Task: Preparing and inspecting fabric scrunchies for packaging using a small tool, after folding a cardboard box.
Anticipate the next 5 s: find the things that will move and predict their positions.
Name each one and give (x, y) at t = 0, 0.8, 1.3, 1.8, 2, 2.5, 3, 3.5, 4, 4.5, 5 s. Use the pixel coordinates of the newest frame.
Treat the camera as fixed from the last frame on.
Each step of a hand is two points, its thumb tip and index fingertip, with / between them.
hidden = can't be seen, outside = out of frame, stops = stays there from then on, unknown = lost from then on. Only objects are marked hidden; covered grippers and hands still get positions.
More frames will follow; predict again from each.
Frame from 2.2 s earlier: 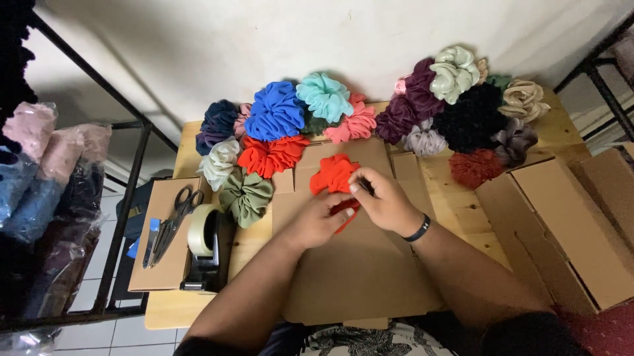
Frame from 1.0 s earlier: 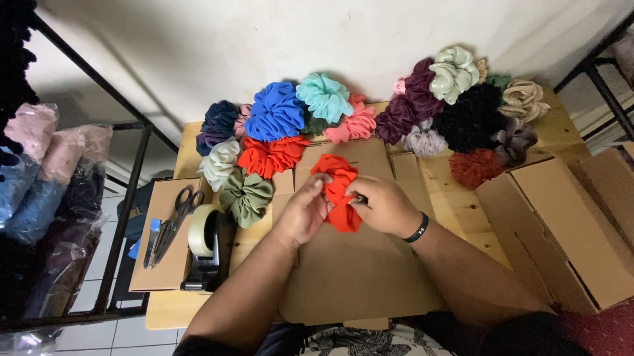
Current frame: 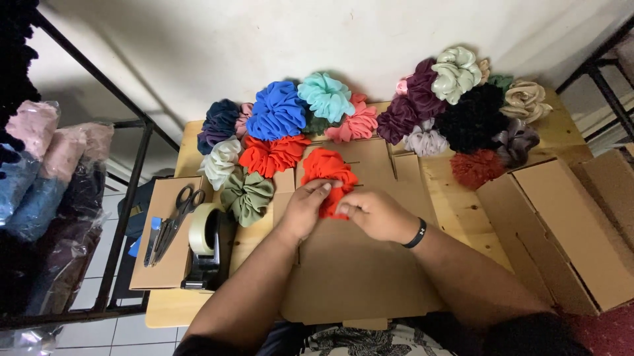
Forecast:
red-orange fabric scrunchie: (330, 180) (336, 203) (356, 194) (352, 210) (348, 219) (339, 190) (335, 186) (338, 187) (340, 187) (341, 186) (347, 190)
small black thread snips: (365, 186) (364, 188) (369, 187) (373, 187) (370, 190) (371, 175) (363, 193) (364, 186) (372, 186) (367, 193) (361, 200)
left hand: (332, 187)/(343, 183) (320, 186)/(327, 173) (337, 195)/(349, 178) (348, 203)/(338, 219) (360, 216)/(344, 203) (347, 211)/(340, 184) (344, 206)/(337, 175) (343, 207)/(337, 175) (347, 206)/(339, 168) (344, 202)/(334, 168) (348, 212)/(332, 161)
right hand: (340, 205)/(334, 209) (347, 193)/(348, 166) (386, 167)/(392, 155) (359, 196)/(356, 174) (353, 210)/(356, 180) (362, 185)/(363, 161) (351, 193)/(341, 180) (354, 188)/(353, 178) (360, 184)/(358, 178) (353, 190)/(352, 206) (353, 196)/(346, 195)

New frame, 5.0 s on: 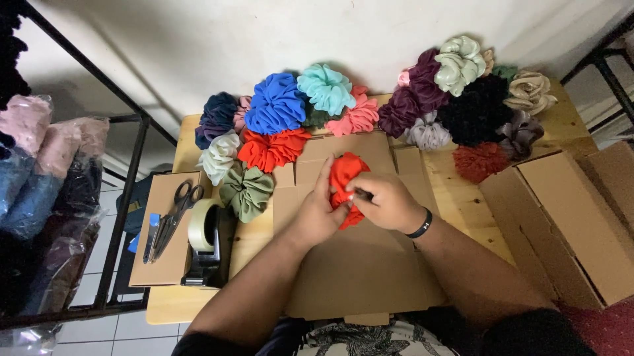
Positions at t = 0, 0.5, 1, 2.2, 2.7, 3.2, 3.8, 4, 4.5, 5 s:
small black thread snips: (363, 195) (365, 187) (368, 179) hidden hidden (369, 188) (382, 172) (376, 173) stops
left hand: (349, 207)/(333, 156) (351, 201)/(351, 194) (350, 200)/(353, 181) (353, 200)/(354, 177) (358, 205)/(361, 189) (363, 211)/(364, 173) (359, 206)/(358, 190) (359, 208)/(357, 178) (354, 201)/(356, 187) (359, 207)/(356, 213)
right hand: (355, 191)/(347, 190) (368, 169)/(356, 168) (363, 177)/(348, 175) (363, 173)/(354, 175) (377, 162)/(364, 164) (356, 188)/(353, 184) (371, 167)/(362, 154) (366, 175)/(364, 168) (369, 169)/(354, 158) (360, 177)/(359, 156)

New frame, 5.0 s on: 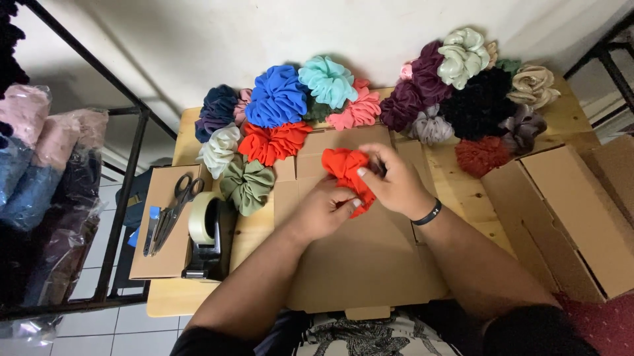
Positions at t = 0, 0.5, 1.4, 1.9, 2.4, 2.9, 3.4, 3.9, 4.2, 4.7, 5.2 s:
red-orange fabric scrunchie: (348, 176) (344, 174) (346, 171) (346, 172) (350, 173) (348, 178) (351, 185) (353, 187) (351, 183) (353, 188) (356, 198)
small black thread snips: (379, 167) (377, 180) (387, 157) (382, 163) (386, 163) (378, 169) (372, 175) stops
left hand: (361, 200)/(358, 206) (359, 203)/(362, 180) (360, 200)/(358, 176) (358, 198)/(354, 181) (360, 205)/(354, 194) (358, 208)/(360, 186) (362, 214)/(360, 204) (362, 210)/(364, 192) (363, 214)/(354, 212) (357, 211)/(360, 184) (365, 225)/(366, 203)
right hand: (362, 170)/(362, 149) (362, 179)/(352, 175) (380, 164)/(374, 143) (386, 152)/(369, 153) (373, 164)/(366, 145) (376, 166)/(356, 170) (363, 178)/(359, 174) (364, 171)/(357, 184) (357, 184)/(355, 162) (366, 171)/(354, 165) (360, 179)/(358, 179)

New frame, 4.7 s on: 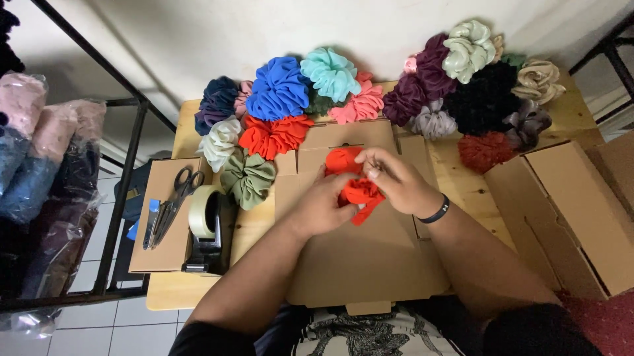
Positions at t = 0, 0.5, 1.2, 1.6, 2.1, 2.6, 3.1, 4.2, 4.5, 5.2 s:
red-orange fabric scrunchie: (356, 183) (359, 193) (357, 183) (358, 183) (360, 186) (357, 186) (358, 189) (365, 196) (364, 195) (352, 182)
small black thread snips: (376, 168) (374, 172) (377, 170) (378, 169) (378, 172) (378, 176) hidden (379, 171) (392, 168) (380, 161)
left hand: (360, 207)/(363, 179) (367, 220)/(369, 199) (362, 214)/(362, 187) (365, 220)/(360, 175) (362, 217)/(363, 181) (363, 213)/(348, 156) (364, 220)/(368, 187) (366, 221)/(369, 180) (366, 219)/(369, 179) (361, 200)/(335, 145)
right hand: (369, 167)/(358, 159) (363, 174)/(361, 174) (375, 159)/(365, 166) (367, 168)/(361, 169) (377, 154)/(366, 160) (372, 171)/(368, 178) (376, 161)/(368, 174) (367, 169)/(363, 172) (376, 165)/(367, 161) (362, 163)/(359, 142)

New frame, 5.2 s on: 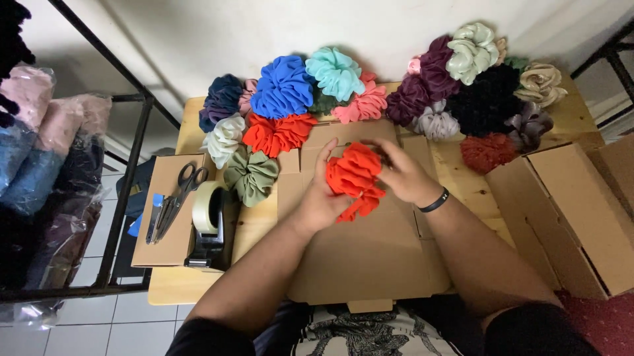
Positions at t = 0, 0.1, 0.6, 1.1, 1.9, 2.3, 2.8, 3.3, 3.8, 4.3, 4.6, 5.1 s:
red-orange fabric scrunchie: (355, 179) (350, 178) (369, 179) (351, 168) (366, 157) (379, 192) (359, 171) (354, 162) (350, 171) (381, 188) (360, 168) (338, 156)
small black thread snips: (382, 158) (379, 173) (381, 167) (382, 162) (385, 161) (385, 163) (385, 165) (392, 182) hidden hidden hidden (375, 170)
left hand: (363, 197)/(338, 142) (354, 189)/(334, 143) (359, 209)/(365, 179) (331, 173)/(322, 152) (370, 192)/(364, 180) (386, 199)/(381, 164) (348, 181)/(346, 150) (346, 171)/(343, 148) (348, 164)/(340, 152) (367, 207)/(376, 182) (351, 179)/(343, 153) (329, 163)/(323, 145)
right hand: (365, 160)/(362, 139) (364, 182)/(357, 155) (372, 164)/(378, 154) (370, 163)/(377, 165) (377, 167)/(375, 160) (374, 161)/(370, 165) (364, 166)/(359, 140) (369, 154)/(358, 152) (354, 195)/(349, 176) (390, 156)/(400, 141) (360, 174)/(358, 142) (371, 177)/(371, 158)

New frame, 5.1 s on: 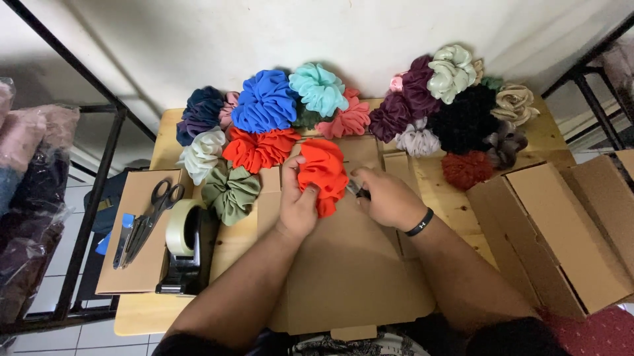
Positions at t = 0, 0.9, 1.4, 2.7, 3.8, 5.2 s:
red-orange fabric scrunchie: (322, 175) (334, 177) (344, 194) (338, 182) (346, 187) (348, 186)
small black thread snips: (360, 190) (373, 170) (369, 167) (354, 204) (383, 160) (391, 163)
left hand: (313, 182)/(306, 163) (333, 188)/(322, 155) (362, 208)/(367, 198) (332, 185)/(326, 158) (342, 205)/(338, 161) (346, 205)/(342, 172)
right hand: (356, 197)/(355, 176) (362, 178)/(370, 178) (360, 169)/(352, 159) (345, 205)/(332, 204) (377, 163)/(367, 148) (378, 157)/(379, 153)

